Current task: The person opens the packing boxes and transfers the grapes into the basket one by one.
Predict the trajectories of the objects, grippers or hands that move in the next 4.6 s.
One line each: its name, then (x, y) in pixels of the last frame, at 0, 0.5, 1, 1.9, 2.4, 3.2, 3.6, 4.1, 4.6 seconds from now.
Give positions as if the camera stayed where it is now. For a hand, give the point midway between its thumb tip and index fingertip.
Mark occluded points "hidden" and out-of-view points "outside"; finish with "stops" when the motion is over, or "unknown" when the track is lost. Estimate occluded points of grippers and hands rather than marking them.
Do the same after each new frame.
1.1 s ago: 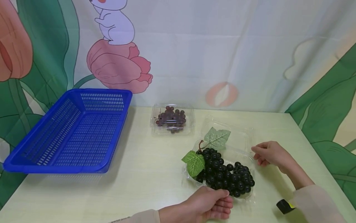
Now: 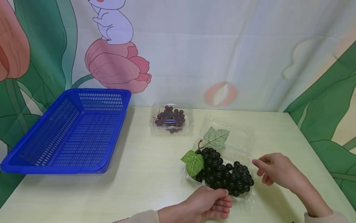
left hand: (221, 188) (221, 188) (221, 188) (221, 191) (221, 193) (211, 158) (202, 146) (197, 140) (197, 138)
right hand: (241, 158) (241, 168) stops

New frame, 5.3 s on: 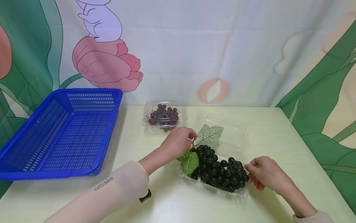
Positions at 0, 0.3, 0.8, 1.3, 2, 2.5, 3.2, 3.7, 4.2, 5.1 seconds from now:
bunch of black grapes with green leaves: (215, 169) (215, 169) (215, 169) (215, 169) (215, 169) (215, 169) (215, 168) (215, 168) (215, 167) (217, 162)
left hand: (188, 136) (188, 137) (188, 140) (188, 144) (189, 140) (193, 139) (195, 140) (198, 137) (200, 134) (205, 129)

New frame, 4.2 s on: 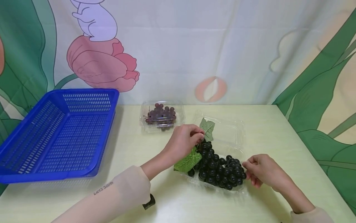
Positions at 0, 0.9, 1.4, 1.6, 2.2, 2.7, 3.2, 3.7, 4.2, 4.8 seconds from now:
bunch of black grapes with green leaves: (213, 165) (215, 161) (213, 159) (212, 156) (211, 151) (211, 146) (209, 139) (206, 134) (204, 131) (200, 125)
left hand: (198, 133) (202, 128) (203, 124) (203, 123) (203, 119) (205, 114) (207, 108) (208, 102) (206, 97) (201, 88)

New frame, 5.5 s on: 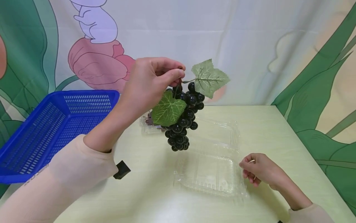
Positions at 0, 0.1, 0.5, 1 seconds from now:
bunch of black grapes with green leaves: (181, 115) (179, 115) (180, 115) (171, 110)
left hand: (179, 78) (176, 78) (176, 76) (166, 70)

